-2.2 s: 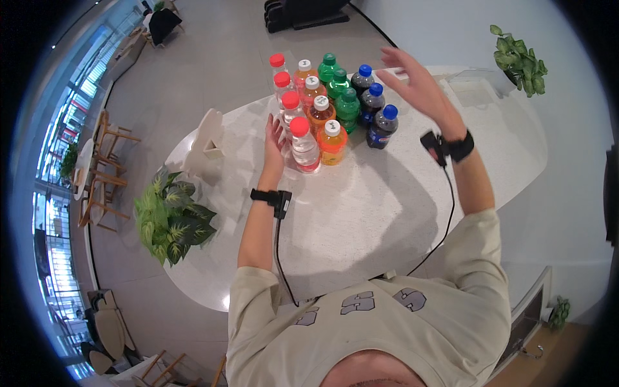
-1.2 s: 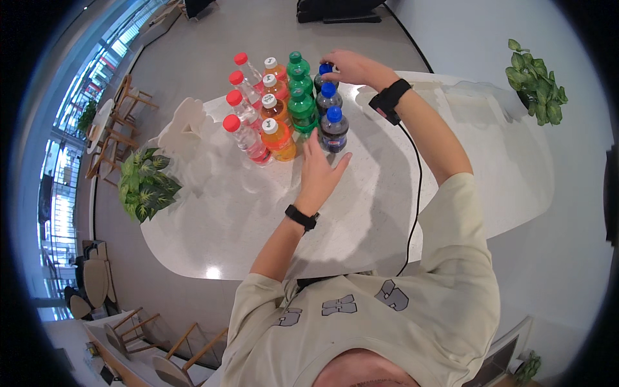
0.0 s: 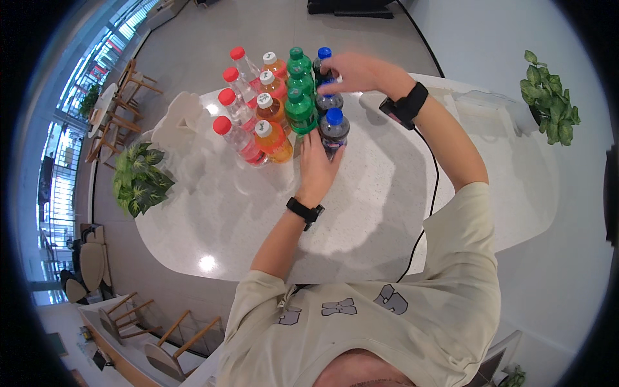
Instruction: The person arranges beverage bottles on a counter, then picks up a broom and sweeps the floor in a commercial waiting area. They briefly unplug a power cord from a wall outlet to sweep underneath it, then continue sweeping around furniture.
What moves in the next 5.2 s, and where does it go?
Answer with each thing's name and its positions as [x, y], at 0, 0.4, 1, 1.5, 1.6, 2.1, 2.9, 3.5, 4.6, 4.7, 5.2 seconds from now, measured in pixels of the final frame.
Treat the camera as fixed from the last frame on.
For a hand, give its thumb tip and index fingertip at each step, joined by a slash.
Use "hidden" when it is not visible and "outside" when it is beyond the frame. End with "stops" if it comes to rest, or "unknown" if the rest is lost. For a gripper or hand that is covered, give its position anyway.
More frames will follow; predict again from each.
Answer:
blue-capped cola bottle: [329, 98] [326, 86] [327, 81] [327, 81] [327, 81] [325, 78] [323, 79] [323, 79] hidden hidden hidden
blue-capped cola bottle: [334, 131] [332, 118] [333, 115] [332, 111] [331, 110] [329, 109] [326, 111] [326, 111] hidden hidden hidden
left hand: [342, 147]/[318, 125] [342, 135]/[318, 116] [341, 135]/[320, 125] [341, 134]/[326, 134] [341, 130]/[325, 136] [340, 135]/[325, 138] [287, 192]/[299, 193] [226, 275]/[231, 278] [159, 345]/[158, 346] [155, 342]/[154, 343] [130, 321]/[128, 320]
right hand: [324, 88]/[330, 73] [328, 86]/[327, 70] [324, 66]/[331, 52] [326, 58]/[323, 45] [326, 57]/[323, 44] [326, 79]/[331, 66] [377, 186]/[370, 169] [331, 248]/[326, 250] [141, 290]/[149, 297] [137, 284]/[143, 291] [120, 246]/[122, 249]

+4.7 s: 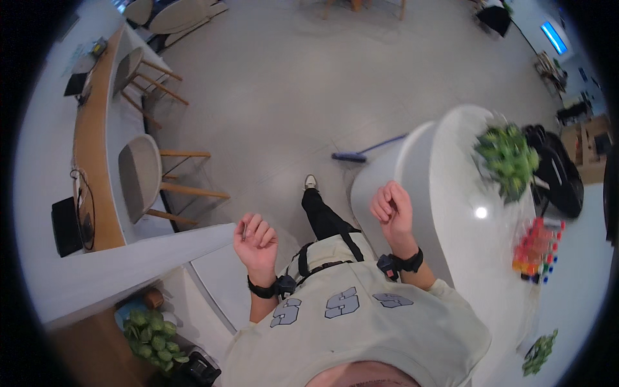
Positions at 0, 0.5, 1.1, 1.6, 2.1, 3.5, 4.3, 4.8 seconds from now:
left hand: [241, 220]/[244, 224] [214, 135]/[218, 132] [216, 72]/[219, 67] [243, 24]/[246, 22] [293, 5]/[295, 3] [434, 22]/[435, 21] [476, 63]/[476, 62] [498, 89]/[496, 81]
right hand: [396, 185]/[390, 200] [357, 84]/[359, 91] [330, 45]/[329, 52] [345, 39]/[339, 43] [379, 30]/[372, 31] [451, 73]/[443, 66] [471, 96]/[464, 86] [474, 91]/[469, 82]

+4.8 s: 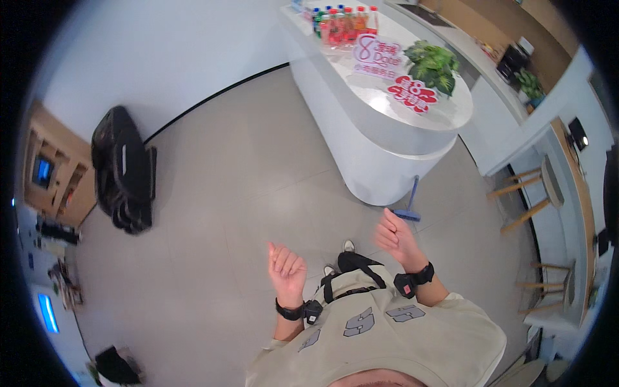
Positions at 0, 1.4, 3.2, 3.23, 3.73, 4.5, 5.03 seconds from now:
potted plant with pointed striped leaves: [432, 67] [432, 67] [432, 67] [432, 67] [432, 76] [412, 66] [407, 63]
left hand: [270, 245]/[273, 262] [361, 63]/[354, 49] [341, 54]/[348, 56] [339, 55]/[345, 56] [370, 103]/[346, 80] [387, 113]/[362, 89] [388, 112]/[364, 89]
right hand: [389, 210]/[396, 230] [425, 106]/[447, 109] [459, 123]/[454, 119] [460, 122]/[455, 118] [443, 116]/[450, 100] [425, 96]/[420, 81] [421, 91]/[417, 78]

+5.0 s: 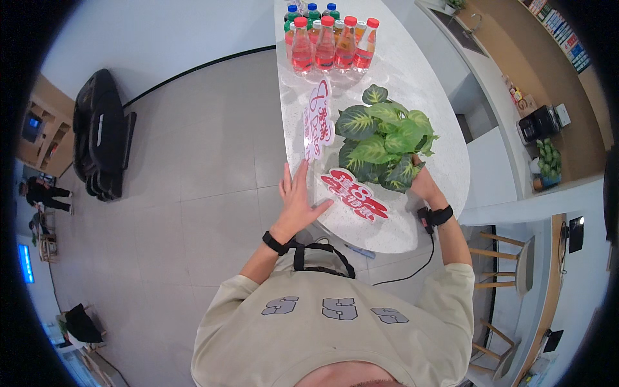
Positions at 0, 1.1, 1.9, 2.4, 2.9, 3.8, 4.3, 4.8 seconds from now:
left hand: [331, 204]/[306, 164] [201, 217]/[203, 205] [149, 220]/[152, 215] [141, 159]/[145, 155] [142, 136]/[147, 133] [157, 69]/[164, 69] [187, 34]/[194, 36] [209, 17]/[215, 21]
right hand: [396, 177]/[399, 151] [248, 219]/[247, 225] [141, 181]/[144, 187] [152, 119]/[153, 120] [153, 100]/[155, 98] [173, 54]/[176, 54] [205, 24]/[208, 25] [224, 10]/[227, 10]

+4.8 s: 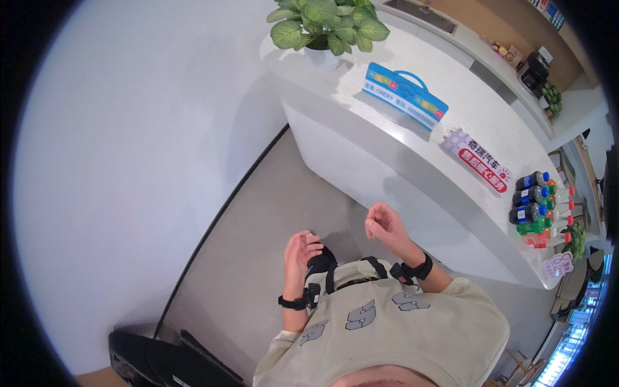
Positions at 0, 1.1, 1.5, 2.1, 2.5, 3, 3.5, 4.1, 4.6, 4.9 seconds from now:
potted plant with round veined leaves: [326, 27] [328, 24] [335, 30] [325, 23] [320, 14] stops
left hand: [295, 238]/[309, 232] [302, 77]/[298, 52] [313, 65]/[320, 52] [300, 74]/[310, 63] [283, 99]/[294, 94] [348, 150]/[363, 178] [414, 216]/[419, 243] [486, 262]/[484, 284] [503, 318]/[499, 333] [509, 330]/[504, 343]
right hand: [368, 222]/[371, 220] [327, 80]/[343, 68] [326, 87]/[340, 76] [314, 84]/[331, 76] [314, 121]/[324, 117] [369, 274]/[379, 247] [374, 325]/[390, 309] [435, 352]/[450, 339] outside/[462, 379] outside/[470, 386]

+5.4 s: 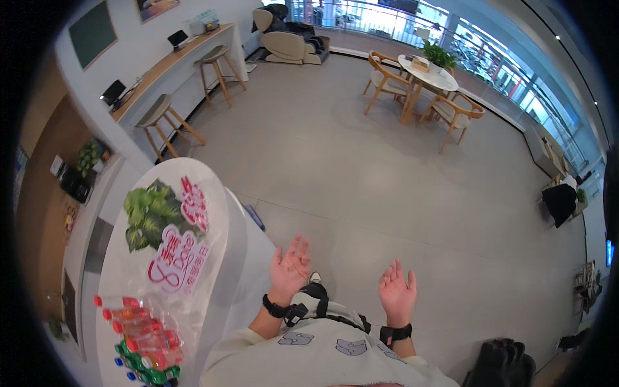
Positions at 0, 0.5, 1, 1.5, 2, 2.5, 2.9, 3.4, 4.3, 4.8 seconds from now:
blue broom: [254, 217] [254, 217] [254, 217] [254, 217] [255, 216] [257, 215] [269, 182] [309, 116] [323, 113] [315, 97]
left hand: [280, 247]/[301, 236] [291, 187]/[309, 178] [280, 139]/[289, 129] [247, 162]/[244, 165] [247, 213]/[246, 217] [253, 207]/[252, 210] [257, 160]/[257, 161] [296, 99]/[298, 96] [308, 61]/[311, 64] [305, 53]/[307, 57]
right hand: [412, 271]/[399, 260] [400, 206]/[385, 194] [382, 128]/[366, 123] [345, 101]/[331, 102] [323, 88]/[312, 90] [304, 81]/[292, 84] [308, 79]/[298, 81] [329, 95]/[321, 99] [328, 84]/[326, 84] [324, 69]/[320, 71]

